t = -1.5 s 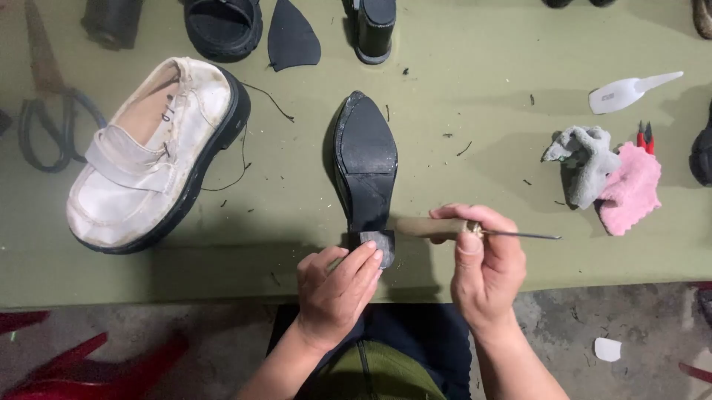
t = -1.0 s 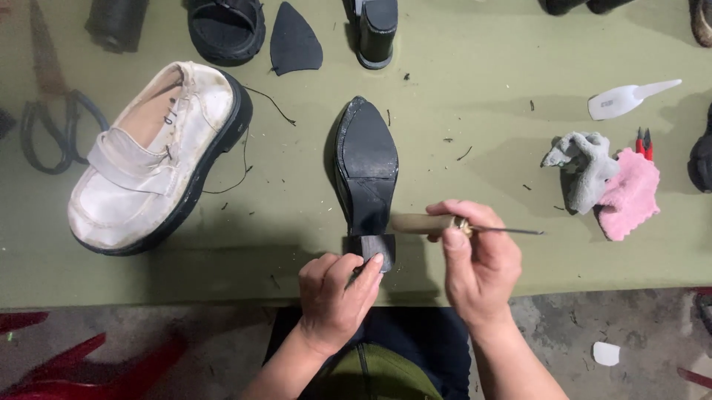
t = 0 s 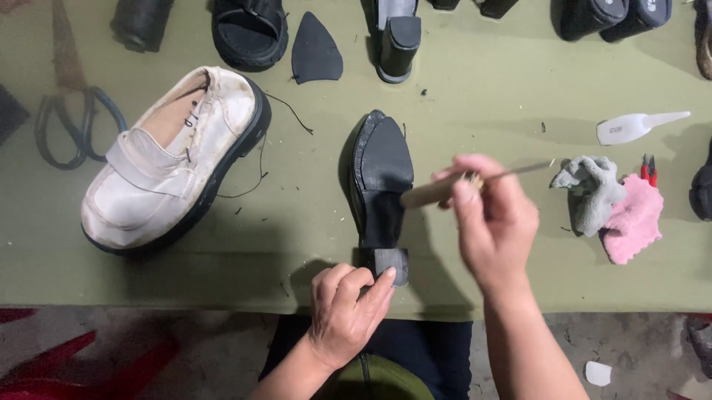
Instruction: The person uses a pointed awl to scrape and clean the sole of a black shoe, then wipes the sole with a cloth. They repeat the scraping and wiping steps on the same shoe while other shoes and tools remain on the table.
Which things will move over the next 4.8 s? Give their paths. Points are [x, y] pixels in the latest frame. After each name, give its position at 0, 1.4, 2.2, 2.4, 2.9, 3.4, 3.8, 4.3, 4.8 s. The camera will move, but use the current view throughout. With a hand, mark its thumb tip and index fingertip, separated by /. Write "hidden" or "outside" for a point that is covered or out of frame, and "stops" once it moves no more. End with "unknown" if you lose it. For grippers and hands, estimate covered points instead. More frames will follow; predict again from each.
wooden-handled awl: [472, 182] [501, 161] [466, 149] [448, 160] [442, 174] [495, 196] [495, 209] [492, 190] [433, 99]
left hand: [386, 280]/[391, 273] [402, 187]/[409, 156] [370, 185]/[384, 167] [371, 187]/[384, 171] [376, 193]/[385, 172] [360, 232]/[372, 206] [357, 261]/[369, 231] [376, 236]/[387, 207] [380, 201]/[396, 173]
right hand: [462, 184]/[458, 162] [492, 158]/[491, 140] [457, 149]/[456, 120] [439, 154]/[436, 134] [433, 170]/[430, 150] [494, 193]/[487, 173] [502, 205]/[494, 186] [490, 188]/[499, 166] [420, 106]/[436, 79]

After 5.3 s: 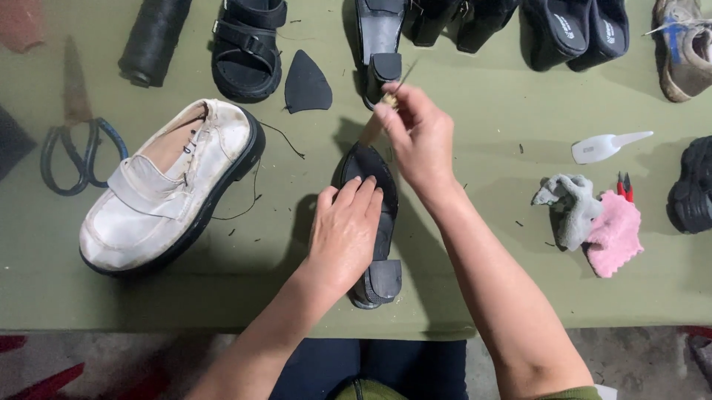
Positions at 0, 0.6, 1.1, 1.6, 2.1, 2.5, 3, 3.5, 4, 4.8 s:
wooden-handled awl: [387, 103] [435, 150] [390, 213] [418, 200] [442, 208] [461, 205] [464, 210] [496, 227] [490, 230] [471, 188]
left hand: [366, 219]/[381, 191] [348, 194]/[377, 173] [342, 182]/[375, 150] [341, 182]/[375, 150] [341, 186]/[373, 154] [345, 206]/[373, 171] [402, 323]/[393, 268] [414, 296]/[409, 252] [404, 307]/[401, 263] [392, 269]/[390, 219]
right hand: [380, 108]/[387, 88] [430, 156]/[435, 132] [381, 218]/[385, 193] [406, 206]/[414, 182] [432, 213]/[439, 187] [454, 209]/[460, 187] [457, 215]/[459, 195] [488, 232]/[490, 210] [485, 236]/[486, 216] [467, 192]/[470, 171]

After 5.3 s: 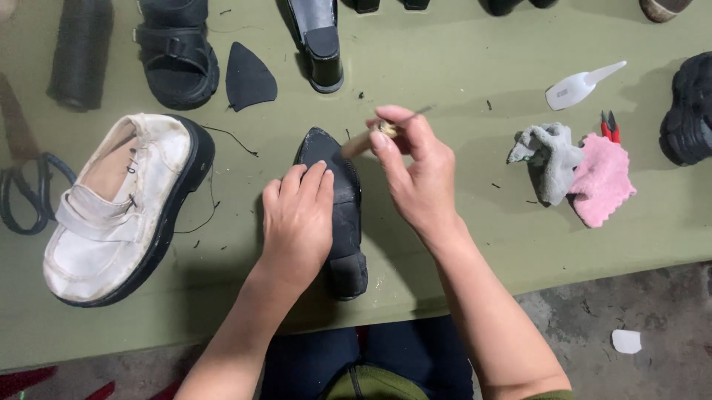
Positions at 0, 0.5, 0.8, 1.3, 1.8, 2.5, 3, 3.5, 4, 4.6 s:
wooden-handled awl: [383, 131] [329, 110] [365, 137] [378, 182] [334, 191] [276, 121] [290, 123] [366, 148] [381, 131] [433, 182]
left hand: [323, 200]/[328, 175] [316, 196]/[325, 176] [319, 198]/[329, 184] [314, 193]/[324, 185] [297, 179]/[318, 180] [320, 212]/[329, 199] [324, 214]/[334, 207] [294, 204]/[310, 187] [307, 193]/[326, 158] [333, 320]/[306, 253]
right hand: [378, 135]/[381, 112] [322, 113]/[320, 95] [360, 139]/[364, 122] [373, 183]/[371, 168] [329, 191]/[331, 173] [267, 124]/[271, 98] [282, 124]/[288, 109] [361, 148]/[368, 136] [372, 131]/[377, 116] [431, 178]/[434, 173]

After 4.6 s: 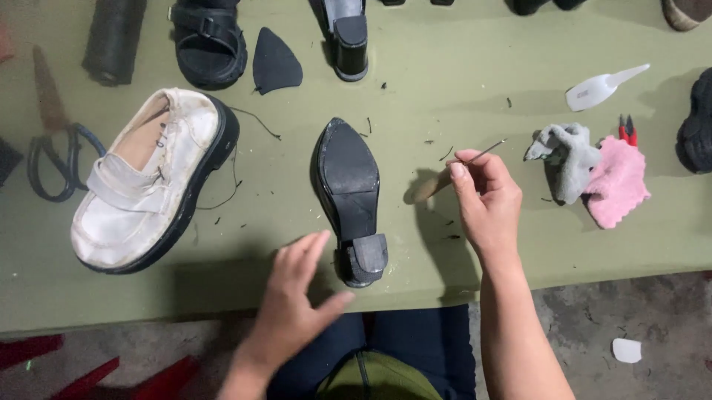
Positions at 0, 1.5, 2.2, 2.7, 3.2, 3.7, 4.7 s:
wooden-handled awl: [457, 170] [423, 194] [423, 192] [429, 193] [434, 193] [440, 169] [356, 160]
black rubber heel pad: [370, 253] [376, 266] [371, 266] [371, 266] [354, 273] [343, 277] [361, 270]
left hand: [354, 297]/[330, 233] [390, 289]/[376, 249] [384, 287]/[372, 249] [389, 290]/[351, 233] [368, 286]/[326, 245] [363, 291]/[322, 250] [363, 285]/[364, 266]
right hand: [456, 166]/[458, 161] [419, 196]/[424, 193] [418, 195]/[423, 192] [418, 197]/[423, 184] [417, 201]/[425, 190] [424, 176]/[433, 151] [345, 169]/[348, 146]

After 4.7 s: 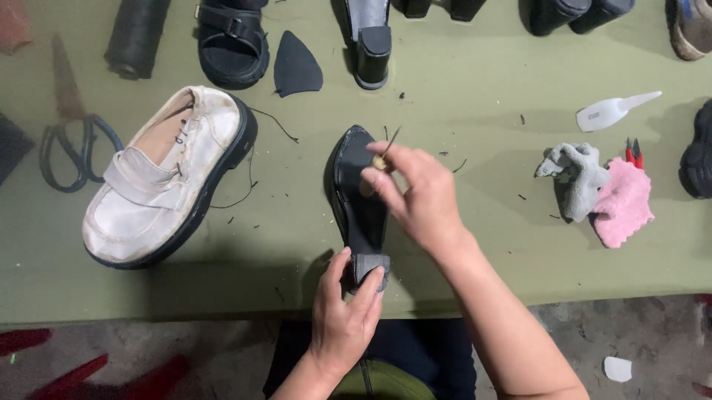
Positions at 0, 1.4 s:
wooden-handled awl: [379, 163] [397, 95]
right hand: [368, 171]/[373, 149] [386, 104]/[390, 89]

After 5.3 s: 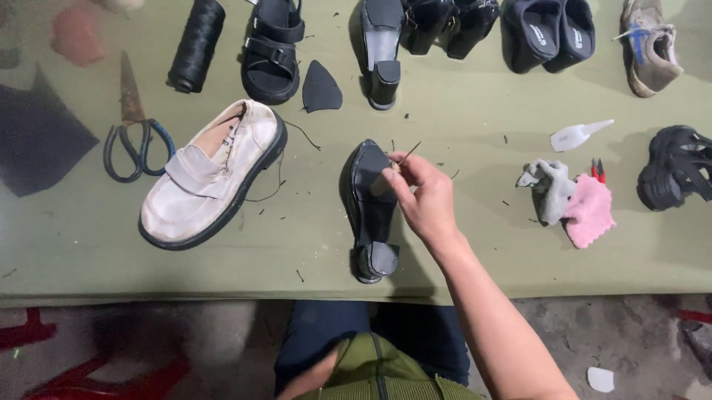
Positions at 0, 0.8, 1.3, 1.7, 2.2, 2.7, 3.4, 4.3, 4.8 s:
wooden-handled awl: [395, 168] [405, 166] [406, 164] [410, 167] [405, 174] [427, 171] [441, 186] [410, 189] [406, 185]
left hand: outside [367, 198]/[364, 183] [366, 196]/[365, 183] [347, 199]/[340, 176] [266, 195]/[267, 197] [281, 186]/[285, 192] [322, 232]/[326, 225] [370, 200]/[347, 163] [365, 199]/[346, 168]
right hand: [387, 173]/[392, 157] [397, 169]/[403, 153] [399, 166]/[404, 148] [404, 169]/[408, 149] [399, 178]/[406, 160] [421, 171]/[427, 156] [445, 180]/[438, 161] [386, 208]/[399, 181] [382, 204]/[394, 181]

